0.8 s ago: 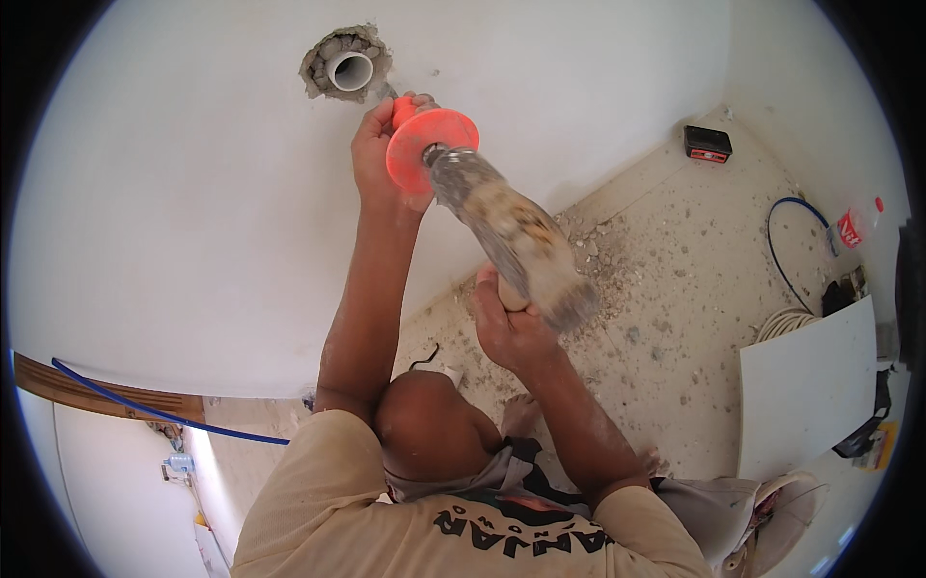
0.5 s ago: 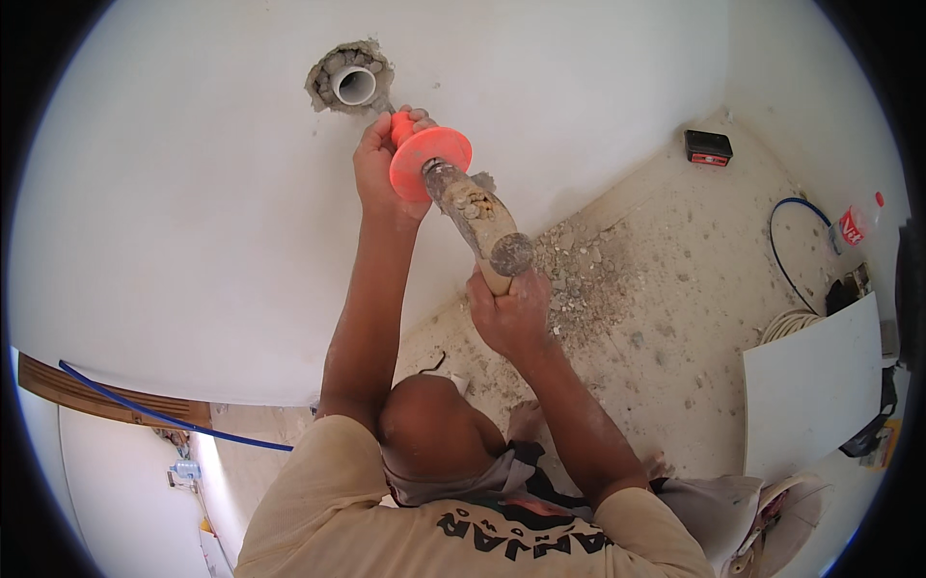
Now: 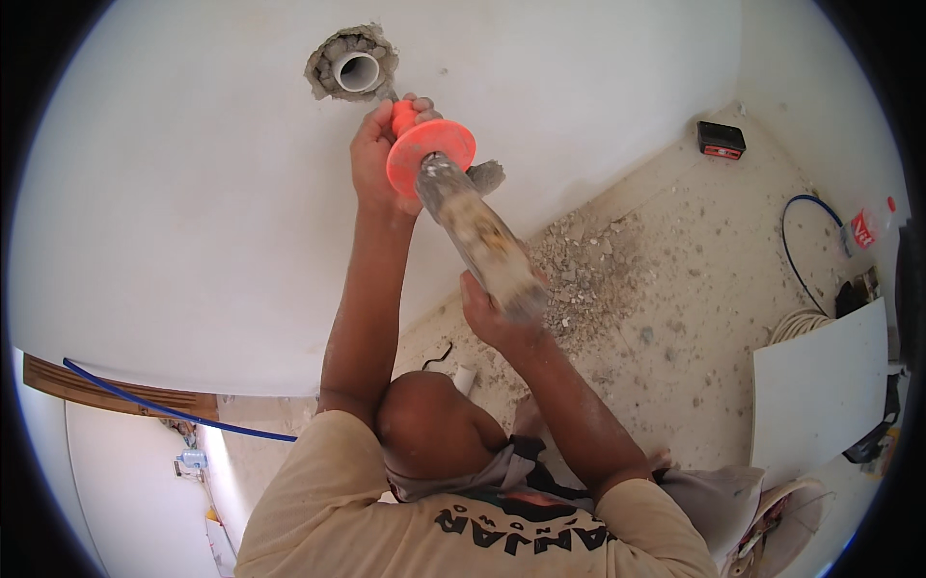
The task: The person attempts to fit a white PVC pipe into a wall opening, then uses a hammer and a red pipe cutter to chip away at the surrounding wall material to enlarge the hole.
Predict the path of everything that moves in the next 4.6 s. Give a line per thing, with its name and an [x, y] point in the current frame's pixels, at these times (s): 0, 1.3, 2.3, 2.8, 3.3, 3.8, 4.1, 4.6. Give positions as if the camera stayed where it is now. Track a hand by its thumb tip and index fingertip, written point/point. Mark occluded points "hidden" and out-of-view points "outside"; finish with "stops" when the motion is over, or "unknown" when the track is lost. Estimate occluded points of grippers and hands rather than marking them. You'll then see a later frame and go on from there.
chisel with red hand guard: [420, 143] [419, 117] [410, 148] [417, 156] [418, 150] [410, 135] [420, 144] [421, 132]
wooden-handled hammer: [488, 249] [612, 209] [581, 236] [547, 293] [476, 237] [520, 232] [573, 278] [538, 253]
left hand: [387, 107]/[406, 101] [431, 111]/[381, 82] [398, 82]/[404, 92] [405, 86]/[410, 95] [404, 81]/[407, 92] [392, 74]/[397, 87] stops
right hand: [464, 280]/[480, 253] [579, 232]/[586, 219] [525, 268]/[530, 255] [476, 315]/[479, 290] [476, 292]/[488, 258] [492, 275]/[512, 247] [522, 292]/[524, 288] [492, 281]/[501, 262]

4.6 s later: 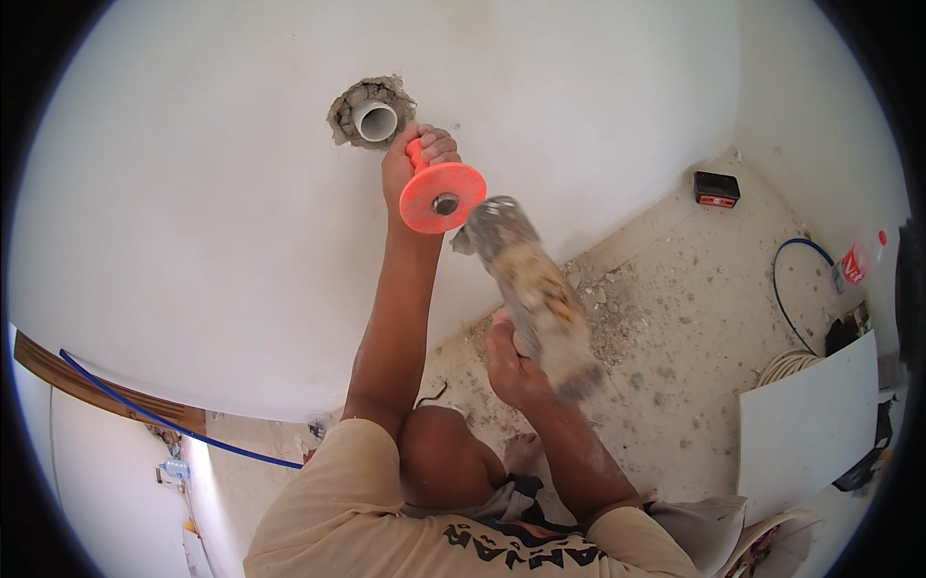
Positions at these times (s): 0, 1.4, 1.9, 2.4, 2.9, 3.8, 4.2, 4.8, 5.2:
chisel with red hand guard: [434, 184] [448, 181] [450, 178] [483, 177] [445, 194] [432, 189] [442, 186] [420, 212] [409, 203]
wooden-handled hammer: [535, 306] [604, 275] [566, 306] [566, 261] [574, 265] [517, 258] [562, 262] [554, 266] [576, 260]
left hand: [417, 125]/[420, 139] [424, 125]/[430, 136] [422, 123]/[427, 135] [454, 127]/[462, 139] [426, 132]/[430, 146] [416, 121]/[419, 136] [424, 128]/[426, 143] [412, 158]/[425, 175] [394, 142]/[405, 154]
right hand: [492, 330]/[501, 314] [555, 296]/[556, 294] [514, 307]/[511, 306] [534, 283]/[537, 281] [539, 290]/[540, 288] [502, 284]/[503, 277] [526, 282]/[531, 276] [520, 288]/[524, 278] [537, 285]/[544, 274]

